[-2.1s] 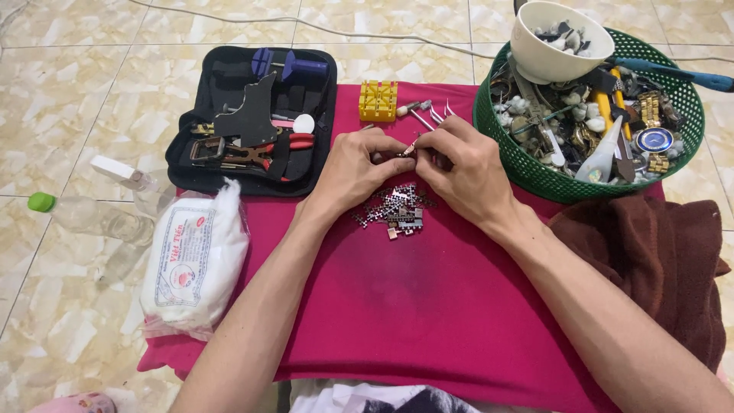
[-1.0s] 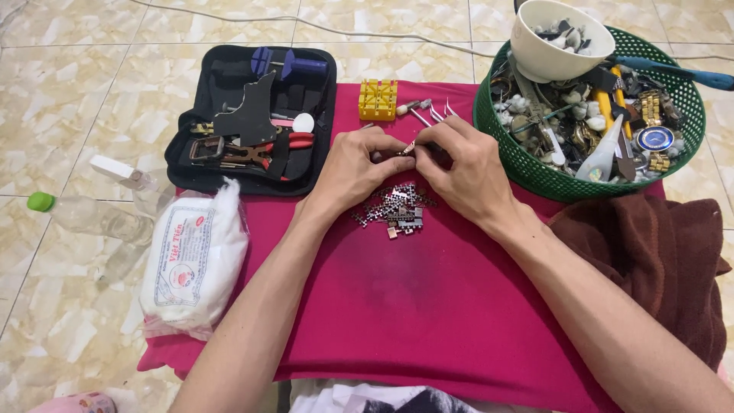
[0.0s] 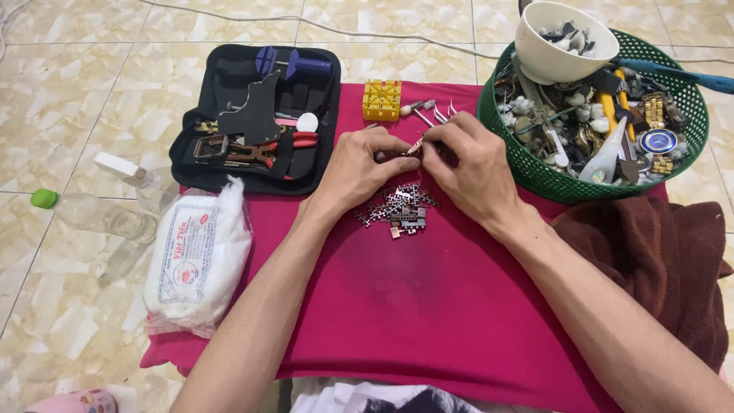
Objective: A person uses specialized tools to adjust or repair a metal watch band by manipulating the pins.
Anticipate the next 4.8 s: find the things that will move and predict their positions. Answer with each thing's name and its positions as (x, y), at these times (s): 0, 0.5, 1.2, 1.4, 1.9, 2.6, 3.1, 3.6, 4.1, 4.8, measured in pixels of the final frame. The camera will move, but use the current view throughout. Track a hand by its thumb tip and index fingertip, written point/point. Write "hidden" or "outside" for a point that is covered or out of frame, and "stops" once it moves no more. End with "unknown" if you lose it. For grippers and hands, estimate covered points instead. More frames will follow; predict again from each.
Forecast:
small dark sandpaper piece: (445, 153) (444, 154) (427, 136) (427, 136) (425, 137) (421, 133) (422, 134) (422, 133) (419, 137) (418, 140)
left hand: (415, 166)/(413, 152) (417, 165)/(414, 152) (420, 172)/(417, 155) (421, 173)/(416, 155) (418, 167)/(417, 150) (411, 150)/(413, 149) stops
right hand: (427, 143)/(424, 138) (427, 140)/(423, 137) (435, 141)/(429, 132) (435, 142)/(429, 135) (429, 140)/(426, 134) (428, 132)/(426, 136) (425, 136)/(422, 146) (429, 137)/(426, 148) (423, 139)/(421, 151) (422, 142)/(421, 153)

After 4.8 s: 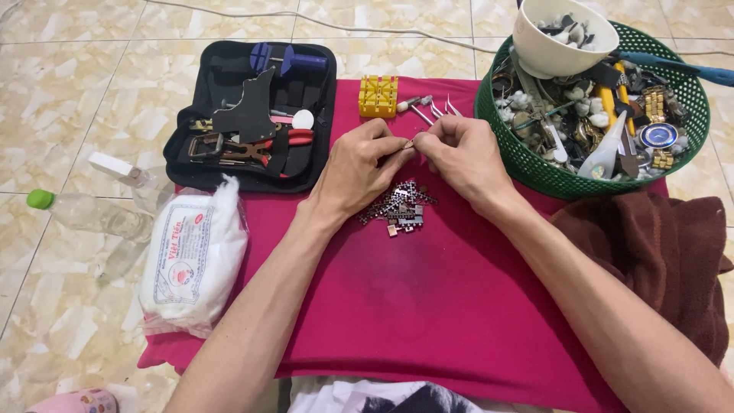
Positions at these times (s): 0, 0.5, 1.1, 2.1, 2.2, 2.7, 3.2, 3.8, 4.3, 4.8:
small dark sandpaper piece: (415, 139) (416, 139) (420, 132) (418, 136) (415, 136) (423, 130) (426, 126) (416, 129) (418, 128) (422, 134)
right hand: (419, 142)/(418, 152) (422, 142)/(419, 152) (427, 132)/(422, 143) (426, 133)/(427, 143) (424, 135)/(424, 147) (430, 130)/(429, 140) (427, 142)/(426, 126) (423, 142)/(422, 129) (426, 138)/(426, 128) (429, 133)/(423, 122)

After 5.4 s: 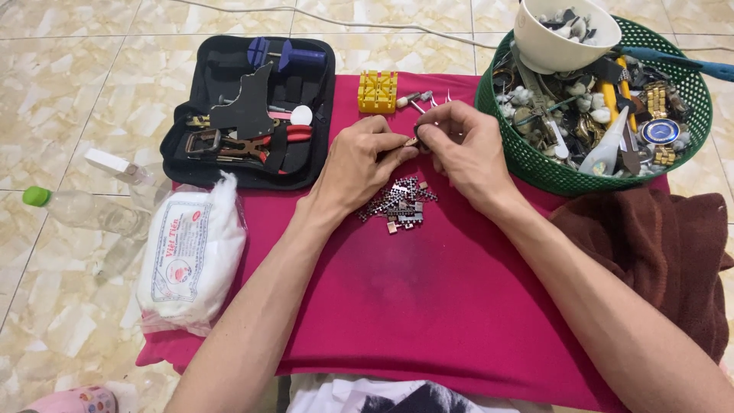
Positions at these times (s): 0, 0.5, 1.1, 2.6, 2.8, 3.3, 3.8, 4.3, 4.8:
small dark sandpaper piece: (417, 133) (416, 133) (420, 128) (414, 133) (421, 132) (435, 144) stops
right hand: (425, 131)/(419, 122) (425, 133)/(418, 124) (429, 127)/(421, 117) (415, 144)/(418, 132) (424, 141)/(420, 130) (420, 137)/(413, 129) (418, 137)/(412, 130) (424, 134)/(418, 130) (425, 135)/(417, 130)

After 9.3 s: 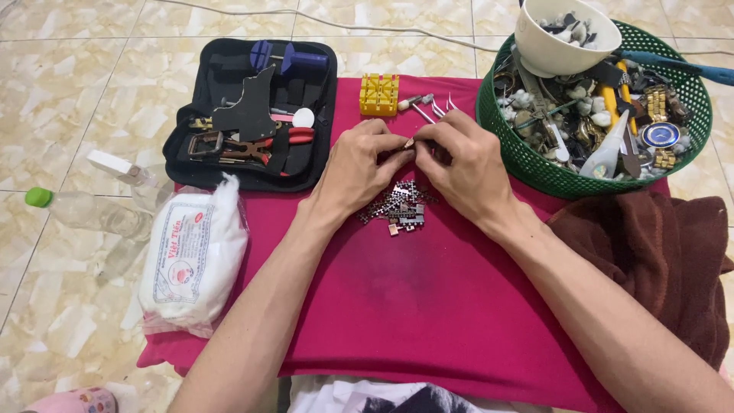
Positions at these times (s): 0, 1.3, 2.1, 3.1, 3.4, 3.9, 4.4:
small dark sandpaper piece: (437, 150) (444, 145) (456, 136) (446, 145) (443, 146) stops
right hand: (419, 141)/(415, 138) (424, 137)/(420, 133) (440, 127)/(435, 122) (427, 136)/(423, 130) (424, 138)/(419, 134) (420, 144)/(413, 141) (419, 143)/(414, 140)

